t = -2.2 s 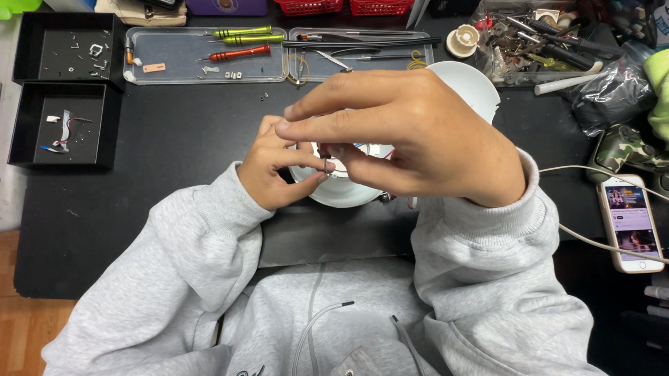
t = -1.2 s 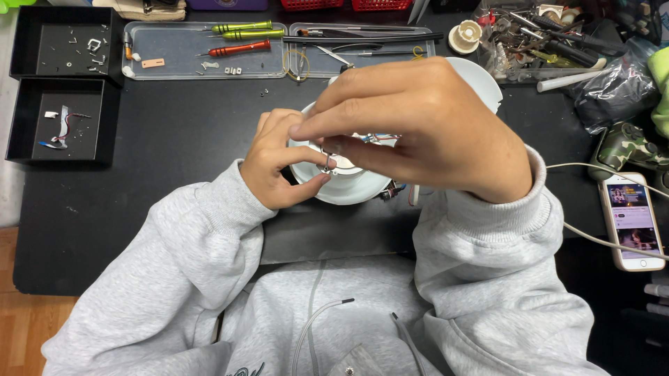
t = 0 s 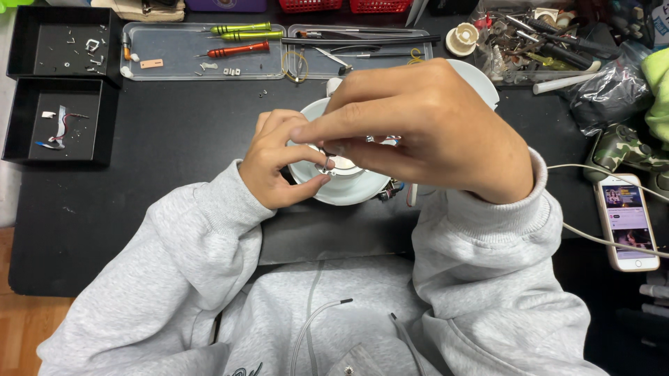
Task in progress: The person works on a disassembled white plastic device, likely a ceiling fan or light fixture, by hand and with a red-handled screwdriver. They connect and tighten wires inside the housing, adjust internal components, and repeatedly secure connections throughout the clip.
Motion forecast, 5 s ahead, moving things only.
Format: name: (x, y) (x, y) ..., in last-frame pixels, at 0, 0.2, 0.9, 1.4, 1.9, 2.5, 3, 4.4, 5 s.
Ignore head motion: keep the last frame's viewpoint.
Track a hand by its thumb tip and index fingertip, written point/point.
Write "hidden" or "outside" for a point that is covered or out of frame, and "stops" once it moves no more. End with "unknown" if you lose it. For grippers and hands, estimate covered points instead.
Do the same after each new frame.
right hand: (328, 136)/(297, 132) (323, 136)/(292, 123) (327, 131)/(275, 116) (307, 148)/(281, 126) (313, 143)/(295, 138) (307, 140)/(286, 132) (318, 140)/(269, 127) (309, 138)/(283, 129) (315, 144)/(279, 141)

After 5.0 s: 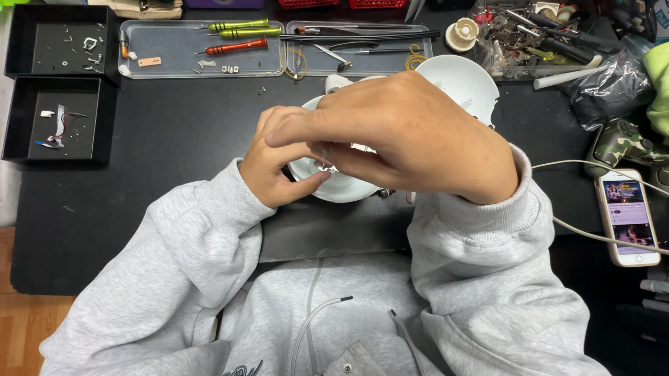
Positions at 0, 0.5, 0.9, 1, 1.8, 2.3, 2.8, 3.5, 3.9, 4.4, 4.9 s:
left hand: (329, 170)/(329, 161) (329, 169)/(328, 163) (329, 170)/(327, 163) (329, 170)/(329, 163) (313, 163)/(324, 162) (313, 163)/(323, 161) (319, 162)/(324, 157) (316, 165)/(322, 160) (314, 164)/(317, 161) (316, 165)/(314, 159) (315, 165)/(327, 162)
right hand: (313, 140)/(276, 137) (323, 137)/(275, 127) (312, 144)/(285, 140) (311, 147)/(291, 138) (323, 138)/(269, 119) (306, 150)/(281, 130) (306, 155)/(316, 154) (323, 135)/(292, 129) (310, 167)/(305, 145) (302, 140)/(312, 146) (313, 130)/(326, 141)

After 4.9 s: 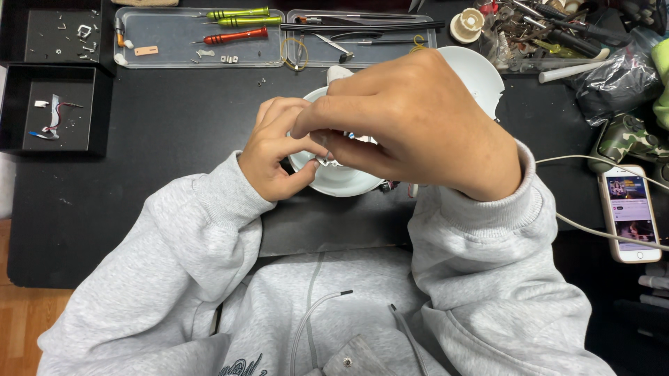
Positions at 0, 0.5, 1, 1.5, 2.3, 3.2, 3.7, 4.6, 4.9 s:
red-handled screwdriver: (326, 135) (326, 124) (330, 136) (332, 120) (335, 118) (334, 114) (338, 116) (492, 107) (498, 115)
small metal screw: hidden hidden hidden hidden hidden hidden (278, 13) (358, 141) (381, 178)
left hand: (316, 159)/(328, 156) (317, 157)/(331, 155) (319, 157)/(324, 154) (318, 159)/(331, 155) (264, 59)/(267, 54) (284, 47)/(276, 50) (272, 8)/(272, 14) (361, 168)/(369, 175) (361, 177)/(361, 182)
right hand: (315, 122)/(329, 134) (311, 130)/(318, 122) (315, 150)/(308, 142) (309, 136)/(308, 118) (318, 136)/(307, 119) (315, 133)/(305, 113) (320, 132)/(306, 114) (479, 126)/(473, 71) (481, 127)/(472, 74)

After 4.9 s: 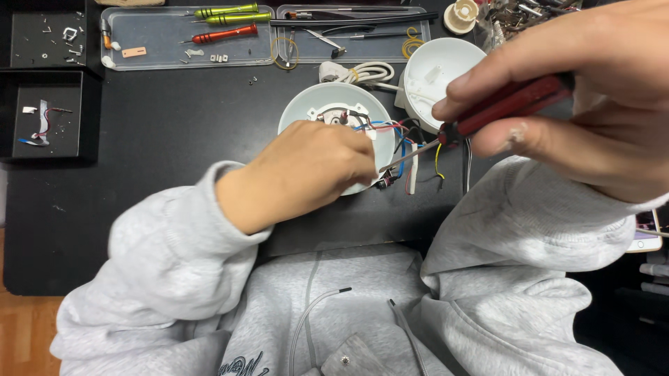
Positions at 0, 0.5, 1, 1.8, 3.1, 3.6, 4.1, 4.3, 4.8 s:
red-handled screwdriver: (491, 111) (466, 101) (456, 103) (447, 105) (437, 104) (417, 114) (425, 111) (426, 109) (428, 115)
small metal screw: (376, 175) (371, 159) (371, 157) hidden hidden hidden hidden hidden hidden
left hand: (356, 176)/(357, 180) (344, 158)/(368, 159) (352, 150)/(358, 154) (346, 149)/(347, 159) (356, 152)/(352, 156) (352, 157)/(360, 149) (356, 154)/(357, 152) (347, 155)/(351, 154) (365, 175)/(349, 149)
right hand: (475, 123)/(464, 68) (457, 124)/(452, 73) (437, 125)/(435, 75) (415, 122)/(414, 83) (412, 124)/(401, 87) (405, 133)/(390, 119) (425, 128)/(401, 121) (430, 124)/(403, 120) (419, 132)/(406, 129)

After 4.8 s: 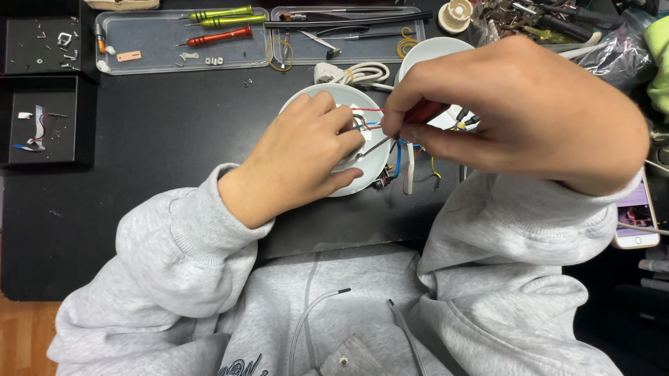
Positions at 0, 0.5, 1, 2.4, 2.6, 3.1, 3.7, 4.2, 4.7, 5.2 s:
red-handled screwdriver: (420, 114) (408, 106) (412, 104) (405, 109) (405, 106) (392, 104) (414, 134) (412, 129) (403, 118) (401, 118)
left hand: (361, 175)/(345, 149) (357, 167)/(346, 148) (360, 163)/(349, 147) (362, 155)/(347, 148) (362, 155)/(346, 149) (361, 157)/(348, 148) (359, 157)/(347, 151) (361, 156)/(347, 151) (359, 157)/(350, 149) (361, 147)/(352, 146)
right hand: (412, 131)/(398, 128) (398, 118)/(392, 116) (406, 117)/(396, 115) (396, 124)/(390, 117) (392, 123)/(388, 118) (389, 116)/(381, 108) (392, 151)/(403, 118) (386, 141)/(408, 106) (402, 128)/(411, 92) (401, 137)/(426, 95)

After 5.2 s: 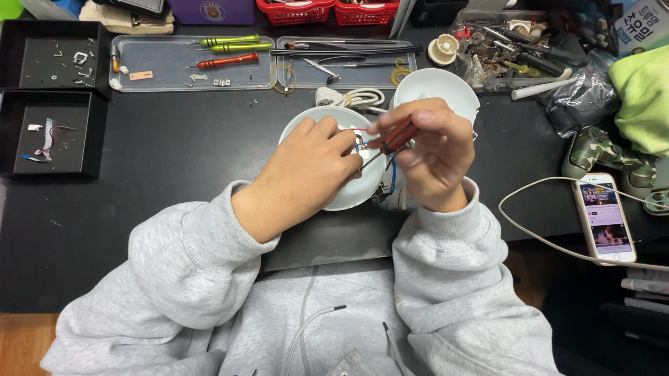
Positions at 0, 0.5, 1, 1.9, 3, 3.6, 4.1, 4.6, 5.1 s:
right hand: (397, 154)/(419, 118) (400, 150)/(426, 117) (390, 158)/(421, 121) (389, 149)/(427, 119) (403, 148)/(425, 119) (389, 148)/(427, 114) (394, 150)/(418, 115) (389, 155)/(414, 123) (380, 153)/(416, 122)

